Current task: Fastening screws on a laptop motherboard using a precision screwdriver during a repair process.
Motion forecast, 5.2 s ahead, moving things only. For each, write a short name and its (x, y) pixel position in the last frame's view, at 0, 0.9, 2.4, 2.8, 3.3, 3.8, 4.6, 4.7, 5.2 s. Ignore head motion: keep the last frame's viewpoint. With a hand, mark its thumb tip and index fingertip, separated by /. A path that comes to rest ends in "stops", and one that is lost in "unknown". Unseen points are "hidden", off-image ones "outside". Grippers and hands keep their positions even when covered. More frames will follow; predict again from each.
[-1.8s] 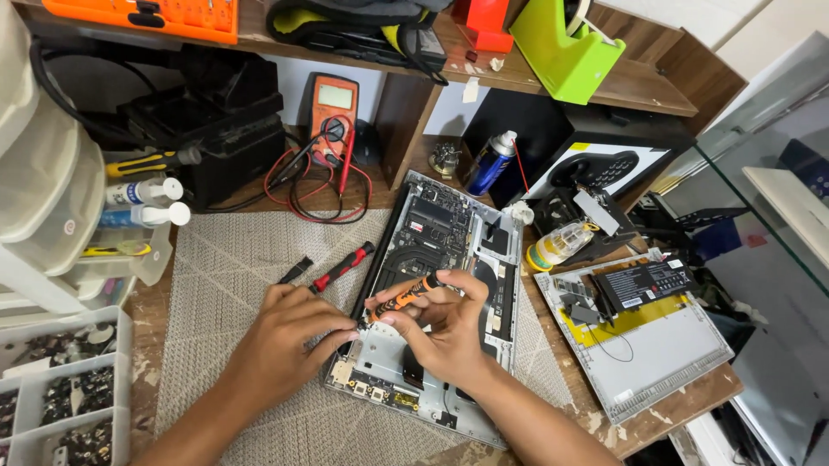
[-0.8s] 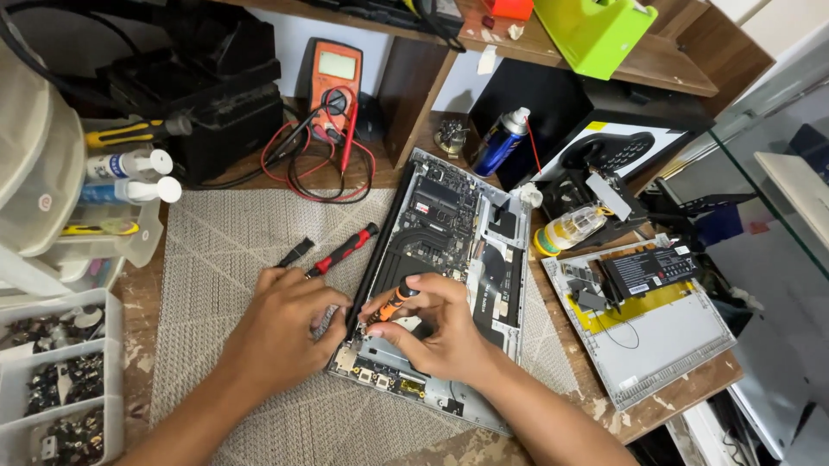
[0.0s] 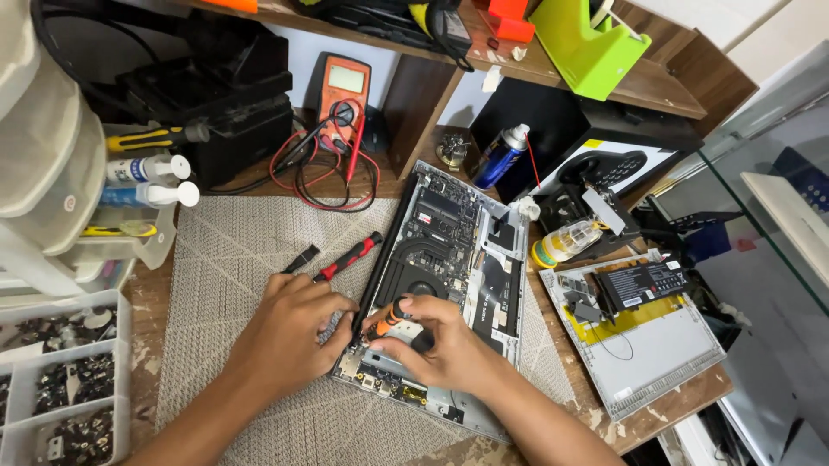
right hand: (376, 349)/(401, 301) (371, 347)/(407, 309) (369, 352)/(398, 319) (367, 352)/(395, 315) (373, 356)/(390, 312) (369, 355)/(386, 330) (372, 341)/(389, 306) (373, 341)/(389, 307) (370, 347)/(383, 318)

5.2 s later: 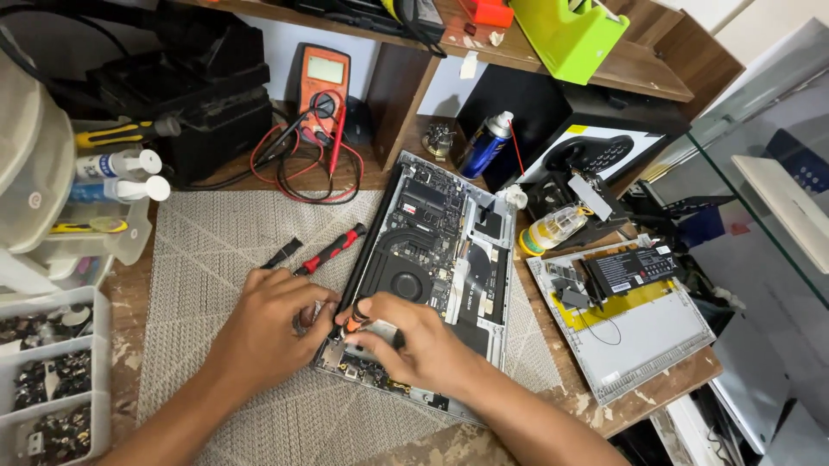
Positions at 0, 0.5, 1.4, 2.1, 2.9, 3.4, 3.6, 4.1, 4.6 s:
orange and black precision screwdriver: (356, 320) (362, 307) (370, 306) (364, 314) (362, 314) (361, 321) (360, 317) (375, 294) (378, 293)
right hand: (351, 336)/(360, 306) (358, 325)/(375, 286) (362, 327)/(383, 275) (358, 333)/(368, 288) (360, 337)/(369, 301) (353, 339)/(369, 310) (357, 334)/(365, 293) (373, 315)/(385, 265) (372, 319)/(386, 270)

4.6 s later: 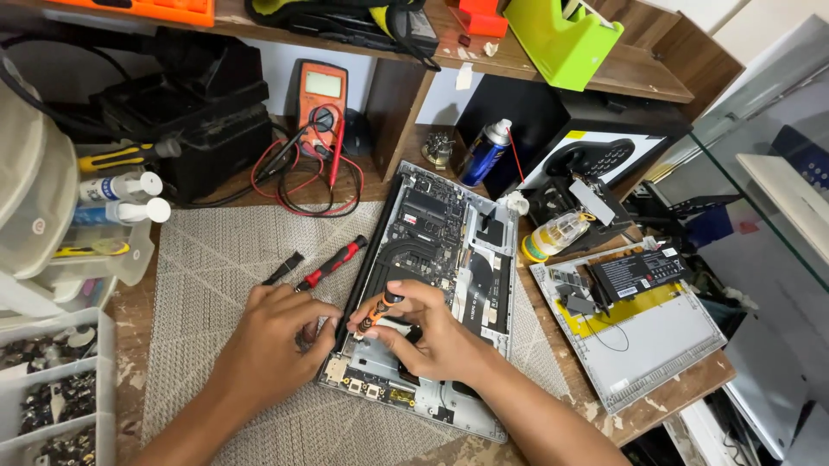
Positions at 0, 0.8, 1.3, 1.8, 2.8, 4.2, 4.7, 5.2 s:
orange and black precision screwdriver: (378, 309) (372, 315) (366, 326) (382, 310) (416, 272) (408, 267) (413, 272) (418, 266)
left hand: (333, 332)/(344, 321) (335, 332)/(343, 322) (330, 333)/(337, 326) (333, 332)/(344, 322) (353, 400)/(359, 356) (350, 389)/(378, 367) (356, 387)/(374, 373) (352, 378)/(374, 361)
right hand: (373, 335)/(385, 286) (371, 338)/(380, 293) (355, 341)/(374, 306) (370, 321)/(401, 280) (399, 292)/(434, 251) (394, 288)/(420, 242) (397, 291)/(430, 247) (400, 290)/(440, 228)

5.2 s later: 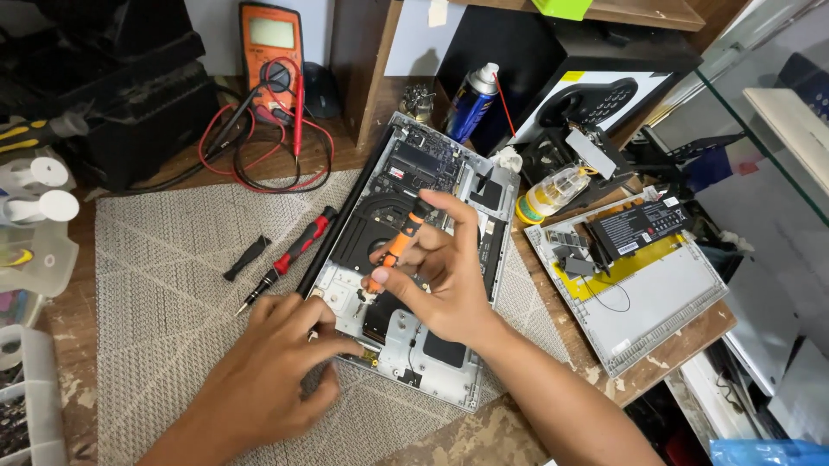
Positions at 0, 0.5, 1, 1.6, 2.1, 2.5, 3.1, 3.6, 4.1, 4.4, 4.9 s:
orange and black precision screwdriver: (396, 247) (395, 249) (391, 253) (389, 257) (384, 260) (382, 262) (377, 268) (384, 266) (382, 278) (374, 296) (392, 275)
left hand: (335, 372)/(359, 351) (317, 351)/(351, 349) (299, 318)/(326, 311) (340, 345)/(338, 322) (343, 346)/(341, 325) (337, 343)/(341, 326) (342, 343)/(338, 322) (336, 342)/(336, 315) (336, 343)/(333, 319) (335, 342)/(332, 324) (361, 381)/(352, 336)
right hand: (378, 276)/(419, 200) (378, 276)/(422, 198) (376, 280)/(419, 200) (374, 282)/(418, 203) (369, 287)/(412, 209) (368, 291)/(410, 210) (361, 299)/(402, 218) (370, 295)/(415, 216) (363, 315)/(414, 242) (360, 324)/(410, 273) (377, 302)/(424, 242)

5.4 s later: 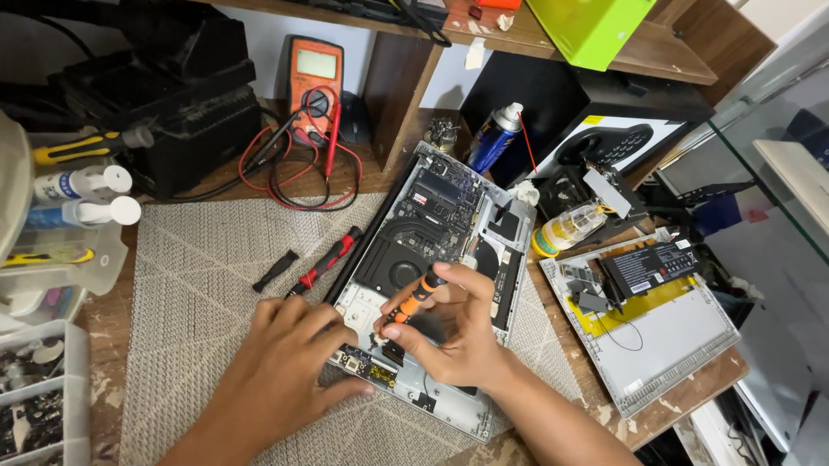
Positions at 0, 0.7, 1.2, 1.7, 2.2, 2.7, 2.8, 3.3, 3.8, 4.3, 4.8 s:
orange and black precision screwdriver: (409, 304) (397, 307) (390, 311) (385, 315) (385, 319) (396, 313) (400, 312) (403, 314) (397, 313) (378, 320) (362, 352)
left hand: (372, 397)/(352, 348) (358, 386)/(346, 344) (355, 390)/(336, 354) (356, 389)/(337, 367) (356, 387)/(337, 374) (354, 389)/(362, 373) (354, 384)/(364, 373) (367, 392)/(354, 381) (358, 395)/(350, 342) (366, 398)/(345, 321) (361, 396)/(345, 319)
right hand: (392, 335)/(434, 274) (380, 341)/(417, 277) (374, 342)/(408, 269) (367, 344)/(399, 283) (369, 342)/(402, 286) (377, 341)/(413, 276) (382, 344)/(417, 274) (381, 346)/(416, 278) (376, 344)/(412, 276) (363, 347)/(392, 289) (365, 370)/(367, 338)

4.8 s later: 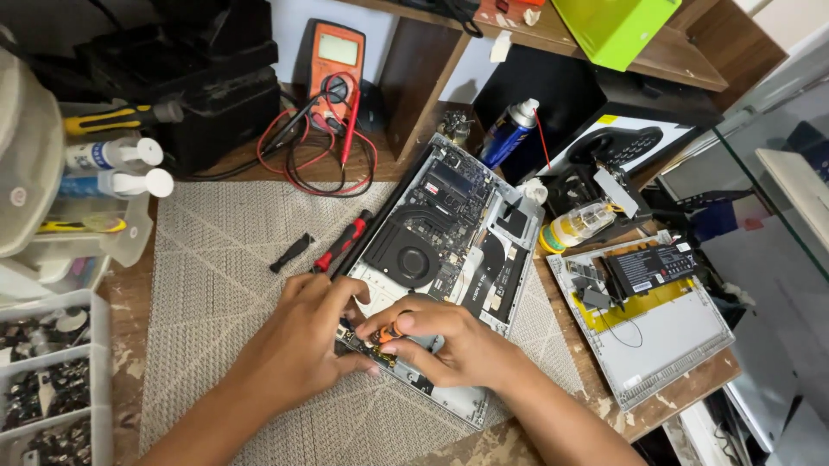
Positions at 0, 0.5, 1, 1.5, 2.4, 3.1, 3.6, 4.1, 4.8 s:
orange and black precision screwdriver: (389, 333) (393, 324) (395, 321) (400, 323) (393, 333) (399, 318) (394, 329) (390, 334) (400, 325)
left hand: (374, 379)/(360, 305) (374, 377)/(358, 306) (374, 378)/(354, 321) (375, 380)/(358, 315) stops
right hand: (388, 351)/(400, 318) (385, 348)/(386, 298) (385, 336)/(410, 305) (380, 350)/(421, 313) (381, 358)/(408, 321) (377, 335)/(410, 307) (365, 354)/(412, 314) (370, 359)/(403, 328) (368, 351)/(420, 319)

